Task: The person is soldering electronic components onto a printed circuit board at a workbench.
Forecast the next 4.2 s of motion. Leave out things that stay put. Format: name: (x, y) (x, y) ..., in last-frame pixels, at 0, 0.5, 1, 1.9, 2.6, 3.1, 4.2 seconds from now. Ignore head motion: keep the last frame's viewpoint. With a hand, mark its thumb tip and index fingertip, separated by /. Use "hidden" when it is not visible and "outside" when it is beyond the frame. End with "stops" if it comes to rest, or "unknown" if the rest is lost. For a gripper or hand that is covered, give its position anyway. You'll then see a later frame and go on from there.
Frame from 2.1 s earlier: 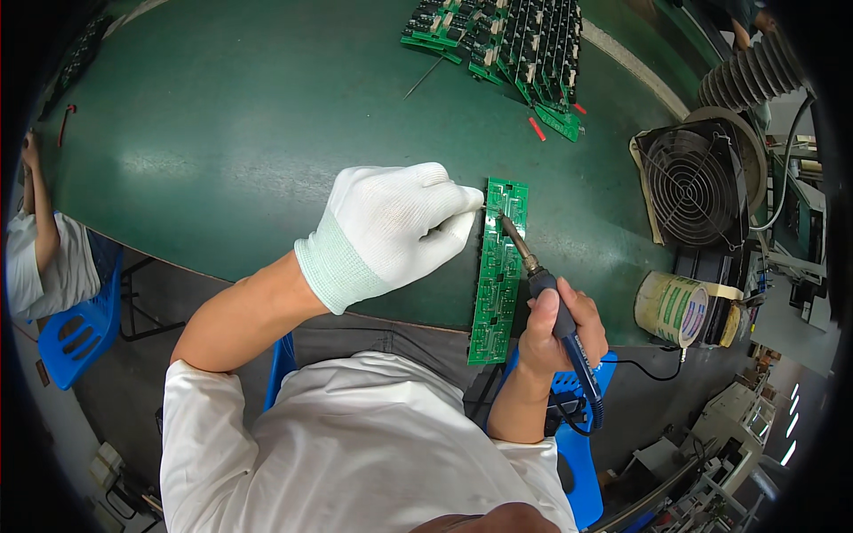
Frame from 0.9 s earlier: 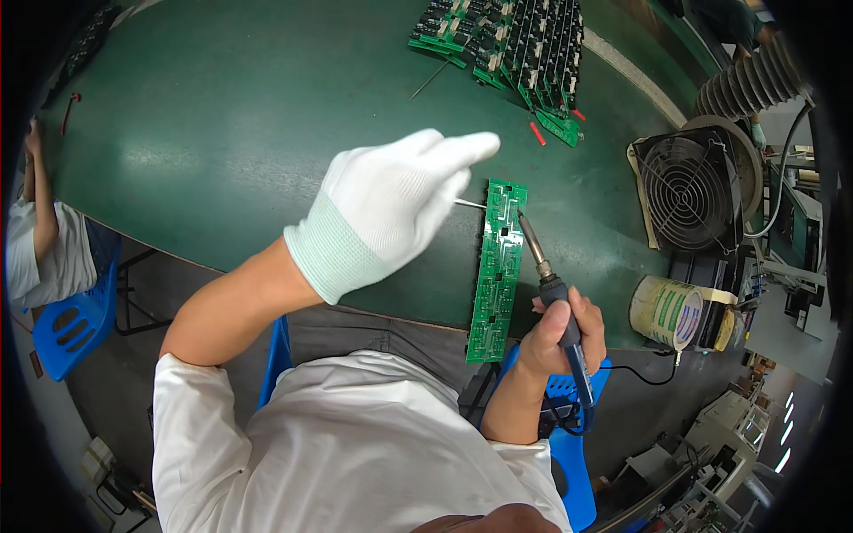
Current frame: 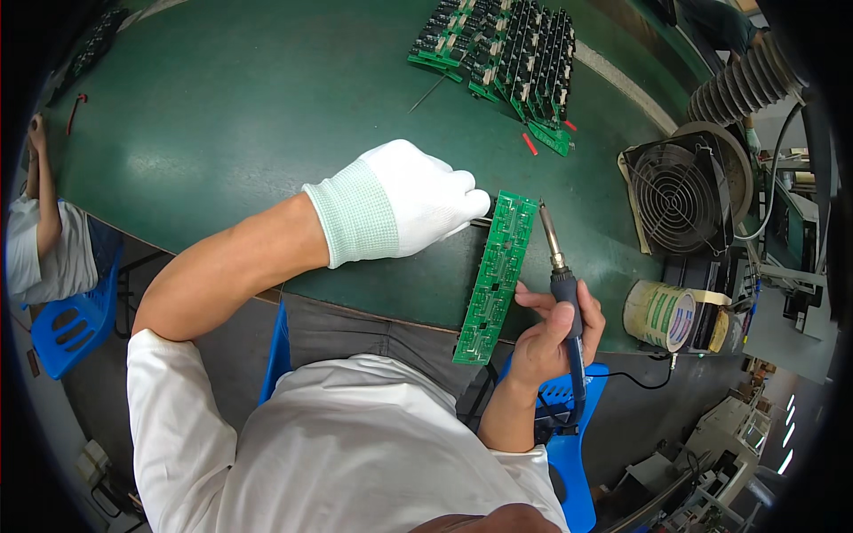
soldering iron with blue handle: (565, 292) (553, 293) (556, 303) (538, 264) (544, 306) (544, 304) (546, 270)
metal tweezers: (478, 223) hidden hidden hidden hidden hidden (444, 155)
long solder wire: (281, 290) (286, 273) (285, 273) (286, 274) (286, 271) (286, 272) (265, 278)
left hand: (453, 216)/(452, 203) (447, 208)/(470, 194) (440, 212)/(469, 200) (455, 219)/(451, 210) (457, 215)/(458, 207) (456, 216)/(439, 210) (421, 187)/(429, 175)
right hand: (560, 303)/(577, 278) (544, 302)/(564, 279) (547, 315)/(568, 291) (481, 297)/(547, 238) (539, 306)/(554, 286) (537, 304)/(555, 284) (491, 291)/(561, 245)

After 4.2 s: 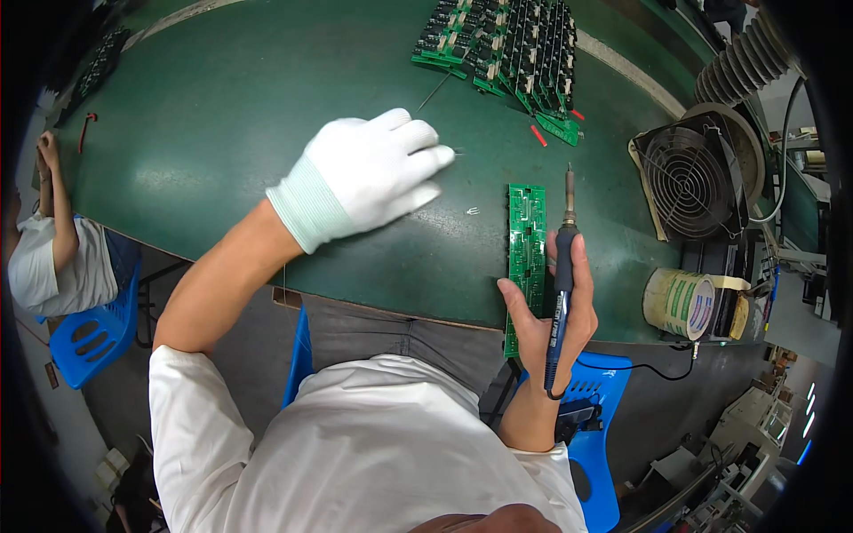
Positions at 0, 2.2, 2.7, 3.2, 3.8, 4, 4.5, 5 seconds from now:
soldering iron with blue handle: (564, 261) (543, 293) (546, 292) (544, 277) (540, 277) (547, 273) (617, 263) (618, 255)
metal tweezers: (456, 152) (354, 157) stops
long solder wire: (284, 280) (479, 147) (475, 129) (469, 117) (474, 119) (452, 92) (188, 251) (62, 117)
small component with metal legs: (472, 211) (490, 197) (480, 174) (477, 156) (482, 162) (463, 133) hidden hidden
left hand: (435, 184)/(441, 172) (473, 204)/(476, 186) (464, 178)/(469, 158) (459, 166)/(461, 141) (465, 173)/(468, 147) (443, 144)/(444, 118) (77, 119)/(65, 119) (68, 141)/(56, 143)
right hand: (510, 285)/(577, 235) (534, 301)/(551, 273) (536, 304)/(554, 273) (531, 291)/(553, 259) (526, 288)/(553, 254) (538, 288)/(564, 255) (615, 263)/(614, 244) (620, 259)/(616, 242)

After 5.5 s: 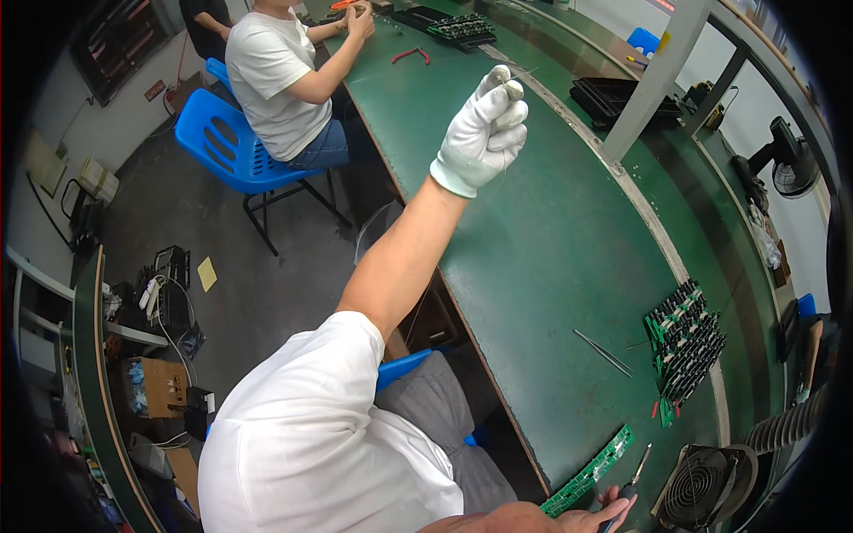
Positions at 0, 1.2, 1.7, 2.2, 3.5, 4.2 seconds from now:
soldering iron with blue handle: (625, 496) (586, 491) (579, 516) (566, 512) (564, 509) outside
long green circuit board: (592, 470) (579, 468) (544, 475) (550, 476) (551, 476) (544, 474)
long solder wire: (524, 72) (510, 471) hidden hidden hidden hidden
left hand: (495, 94)/(497, 69) (494, 496)/(501, 489) (515, 489)/(498, 498) (522, 494)/(499, 499) (523, 494)/(501, 500) (521, 493)/(510, 501)
right hand: (625, 501)/(630, 492) (533, 481)/(600, 487) (558, 513)/(593, 513) (561, 513)/(579, 505) (559, 506)/(575, 503) outside

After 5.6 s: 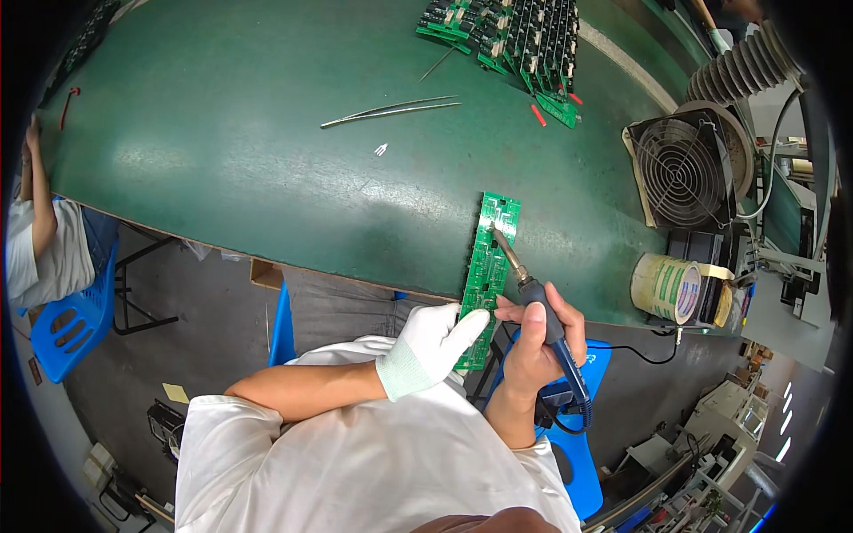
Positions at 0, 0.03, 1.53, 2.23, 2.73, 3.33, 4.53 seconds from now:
soldering iron with blue handle: (538, 302) (538, 303) (550, 313) (526, 265) (543, 265) (565, 274) (552, 245)
long green circuit board: (488, 278) (488, 279) (481, 278) (496, 255) (516, 217) stops
long solder wire: hidden hidden hidden hidden hidden (506, 273) (490, 169)
left hand: (480, 318)/(466, 339) (479, 318)/(465, 339) (471, 316)/(475, 326) (435, 342)/(449, 321) (443, 310)/(470, 297) (468, 268)/(481, 263) (457, 162)/(469, 161)
right hand: (531, 305)/(545, 288) (530, 305)/(545, 289) (543, 319)/(563, 295) (484, 292)/(542, 252) (484, 301)/(558, 247) (514, 300)/(582, 265) (526, 266)/(565, 233)

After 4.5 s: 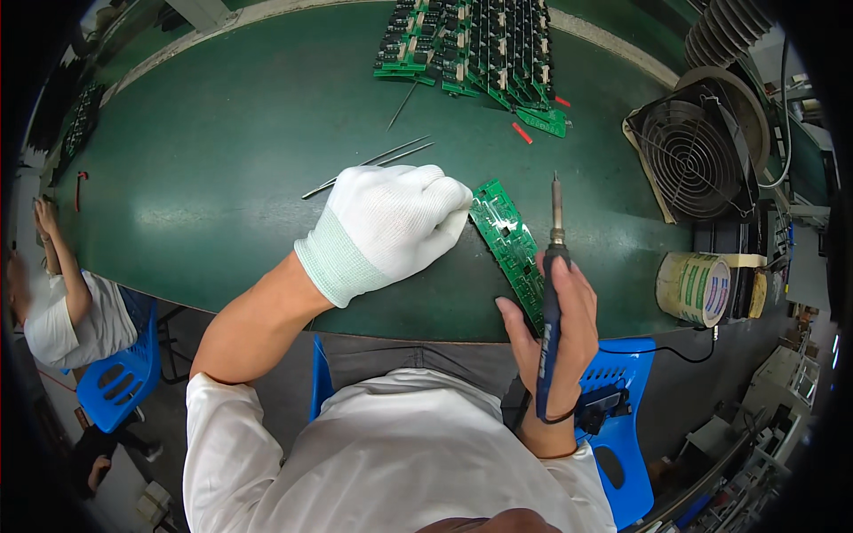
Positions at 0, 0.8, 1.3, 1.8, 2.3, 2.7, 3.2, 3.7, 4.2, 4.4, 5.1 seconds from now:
soldering iron with blue handle: (554, 273) (549, 312) (546, 309) (546, 308) (553, 314) (555, 315) (547, 308) (551, 307) (549, 307) (548, 306) (571, 308)
long green circuit board: (513, 253) (545, 252) stops
long solder wire: (473, 207) (489, 223) (470, 198) (448, 171) (424, 143) (303, 254) (510, 167) (524, 200) (525, 209) (526, 210) (530, 220)
left hand: (439, 205)/(449, 204) (462, 220)/(457, 217) (455, 219)/(459, 216) (464, 222)/(459, 219) (419, 141)/(424, 135) (379, 99)/(376, 98) (481, 177)/(491, 153) (485, 202)/(503, 183) (494, 209)/(508, 193) (496, 211)/(508, 196) (500, 219)/(511, 210)
right hand: (531, 297)/(565, 259) (530, 316)/(559, 292) (528, 309)/(552, 293) (528, 309)/(552, 293) (542, 316)/(564, 296) (548, 317)/(566, 295) (541, 311)/(558, 291) (536, 310)/(559, 292) (543, 310)/(559, 289) (542, 310)/(559, 289) (565, 318)/(583, 293)

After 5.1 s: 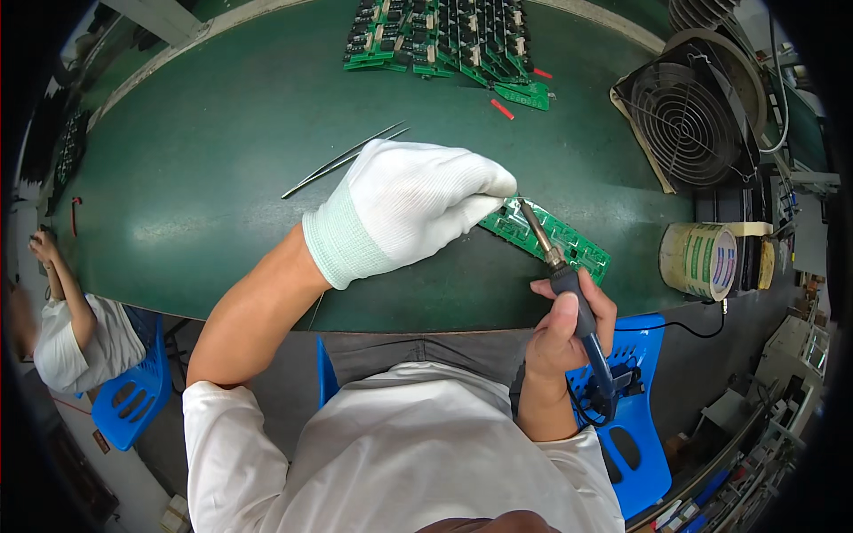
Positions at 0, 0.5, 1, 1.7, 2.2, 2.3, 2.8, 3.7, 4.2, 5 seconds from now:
soldering iron with blue handle: (569, 289) (570, 277) (574, 278) (559, 260) (589, 257) (587, 254) (582, 251) (581, 253) (580, 254) (612, 242)
long green circuit board: (549, 239) (549, 239) (549, 239) (509, 255) stops
long solder wire: (516, 199) (515, 199) (499, 167) (479, 196) (495, 197) (497, 199) (496, 198) (523, 163) (525, 166) (534, 185)
left hand: (485, 201)/(495, 189) (478, 197)/(489, 190) (461, 179)/(475, 165) (442, 202)/(451, 195) (465, 200)/(466, 193) (458, 197)/(467, 194) (462, 194)/(470, 192) (491, 181)/(507, 160) (496, 182)/(511, 164) (500, 199)/(519, 180)
right hand: (564, 300)/(582, 273) (560, 285)/(579, 257) (562, 281)/(584, 256) (518, 290)/(567, 240) (579, 259)/(590, 236) (573, 251)/(583, 235) (574, 251)/(580, 233) (570, 250)/(580, 233) (570, 249)/(579, 234) (602, 248)/(617, 219)

